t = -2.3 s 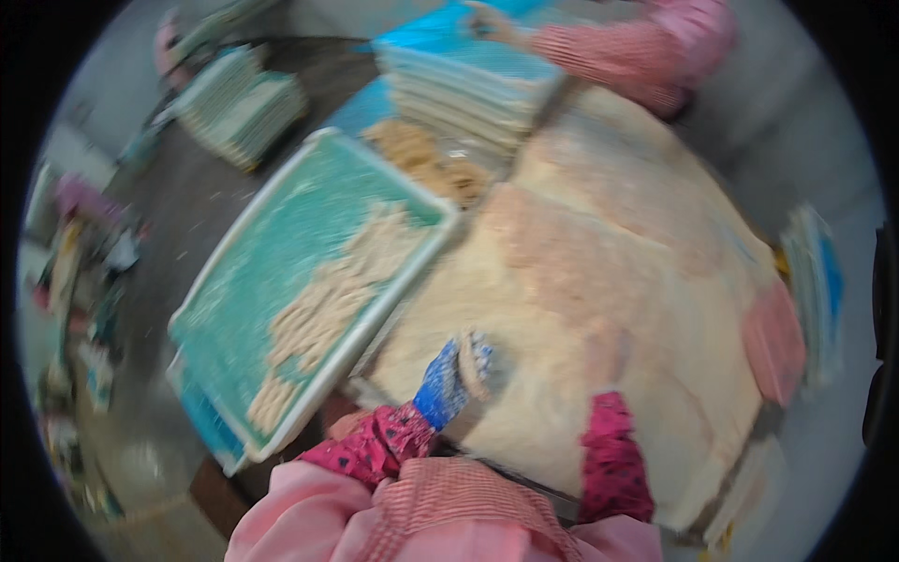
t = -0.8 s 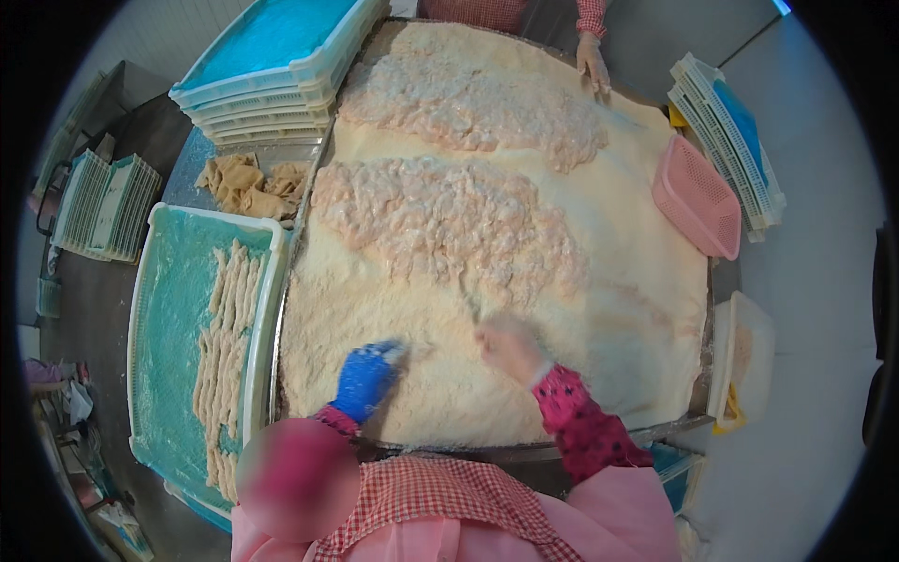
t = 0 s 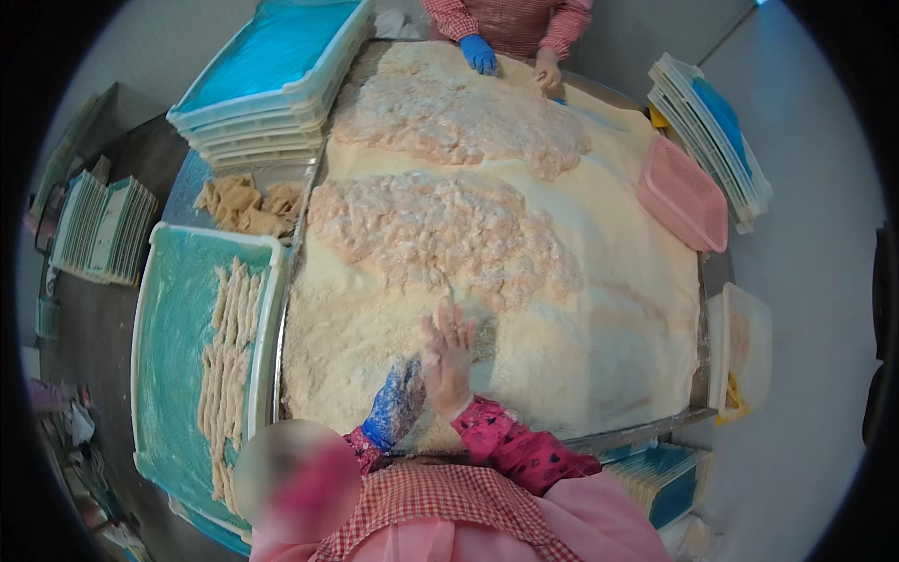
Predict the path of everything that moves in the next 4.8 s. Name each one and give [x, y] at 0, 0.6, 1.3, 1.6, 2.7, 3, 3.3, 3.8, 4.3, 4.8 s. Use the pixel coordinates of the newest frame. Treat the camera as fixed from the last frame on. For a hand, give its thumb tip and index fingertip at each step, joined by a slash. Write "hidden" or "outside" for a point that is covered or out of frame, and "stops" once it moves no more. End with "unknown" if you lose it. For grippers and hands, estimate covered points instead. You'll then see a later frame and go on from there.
flour-coated meat strip: [426, 374] [199, 476] [208, 475] [208, 475] [208, 475] [208, 475] hidden hidden hidden hidden
flour-coated meat strip: hidden [466, 304] [433, 351] [453, 354] [433, 391] [403, 374] [286, 296] [222, 288] stops
flour-coated meat strip: hidden hidden hidden hidden hidden hidden hidden hidden [529, 361] [492, 351]
left hand: [398, 365]/[414, 349] [174, 466]/[186, 451] [412, 381]/[415, 349] [422, 374]/[428, 350] [426, 388]/[435, 366] [386, 359]/[405, 350] [247, 283]/[266, 264] [217, 282]/[220, 267] [438, 387]/[449, 373] [343, 356]/[347, 335]
right hand: [406, 370]/[406, 327] [472, 302]/[474, 287] [464, 374]/[458, 349] [479, 364]/[479, 346] [422, 383]/[417, 348] [426, 306]/[437, 271] [479, 211]/[477, 201] [468, 258]/[464, 248] [519, 366]/[521, 353] [493, 363]/[487, 353]

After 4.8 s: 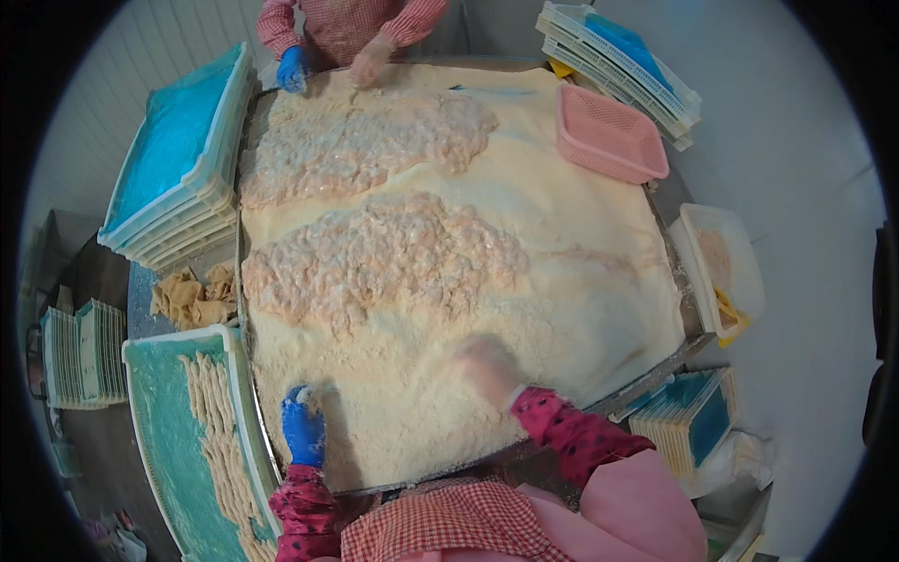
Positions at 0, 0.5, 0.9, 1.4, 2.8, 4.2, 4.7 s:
flour-coated meat strip: [461, 357] [419, 390] [429, 376] [438, 376] [360, 401] [404, 390] [368, 373]
left hand: [326, 405]/[322, 385] [385, 418]/[381, 394] [382, 394]/[382, 378] [370, 388]/[380, 375] [324, 390]/[339, 376] unknown
right hand: [466, 369]/[457, 361] [458, 386]/[443, 368] [483, 362]/[476, 350] [481, 373]/[474, 361] [410, 406]/[406, 402] [417, 454]/[403, 370] [362, 430]/[353, 360]

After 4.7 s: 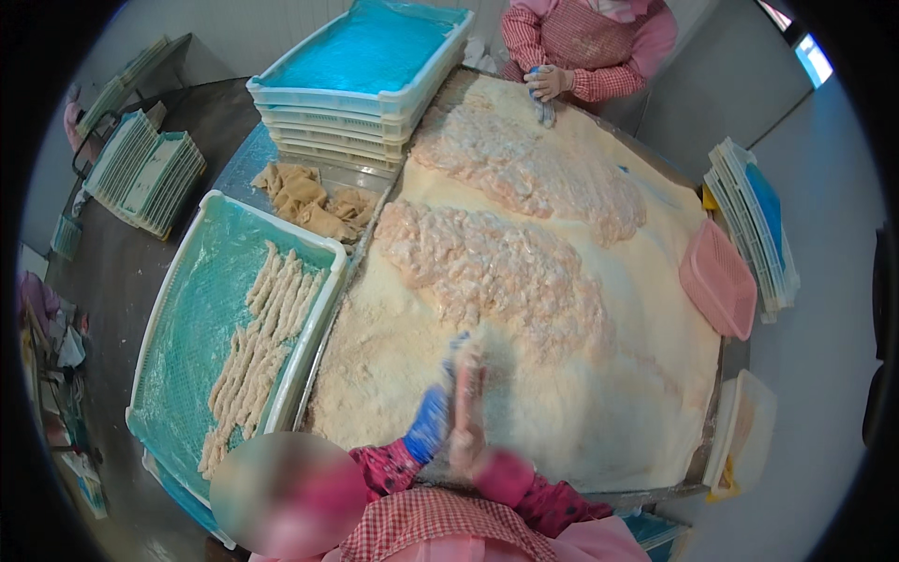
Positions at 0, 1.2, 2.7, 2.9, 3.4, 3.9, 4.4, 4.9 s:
flour-coated meat strip: [458, 374] [199, 442] stops
left hand: [451, 397]/[455, 354] [356, 413]/[341, 373] [440, 390]/[442, 361] [464, 390]/[462, 366] [450, 410]/[457, 375] [433, 407]/[439, 394] [467, 413]/[481, 389] [489, 407]/[498, 387]
right hand: [436, 422]/[462, 358] [488, 430]/[488, 402] [509, 421]/[515, 394] [493, 410]/[505, 387] [488, 409]/[491, 379] [523, 403]/[520, 387] [507, 418]/[508, 397] [528, 406]/[538, 378]

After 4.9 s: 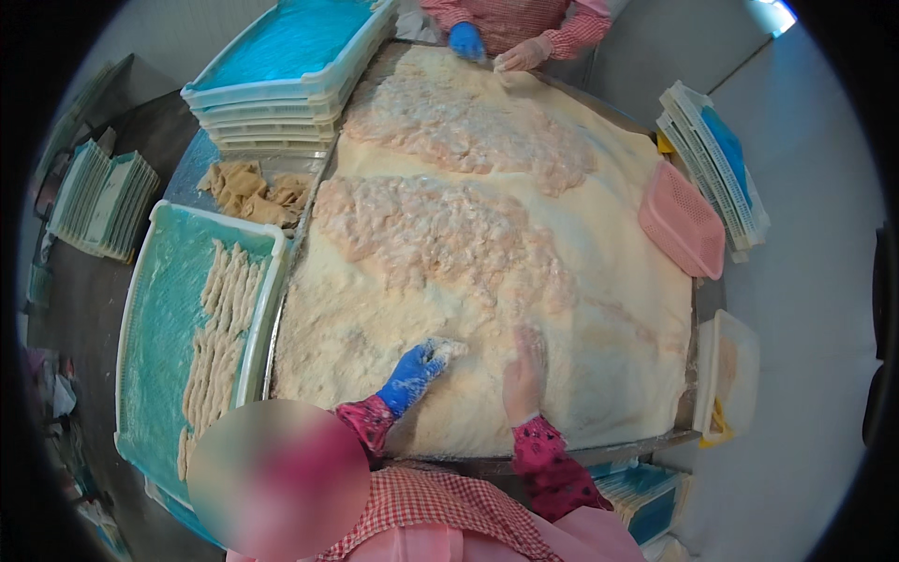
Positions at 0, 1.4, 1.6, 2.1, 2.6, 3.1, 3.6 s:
flour-coated meat strip: [448, 348] [191, 328] [195, 365] [195, 365] hidden hidden hidden
flour-coated meat strip: hidden [420, 335] [436, 360] [406, 369] [405, 386] [149, 358] [187, 385]
left hand: [450, 370]/[457, 349] [205, 314]/[206, 303] [334, 371]/[334, 345] [358, 361]/[376, 348] [411, 378]/[415, 353] [164, 341]/[175, 331] [299, 486]/[298, 472]
right hand: [490, 364]/[496, 334] [439, 353]/[427, 339] [449, 372]/[441, 356] [441, 381]/[434, 359] [402, 375]/[401, 337] [477, 367]/[476, 352] [450, 520]/[432, 508]

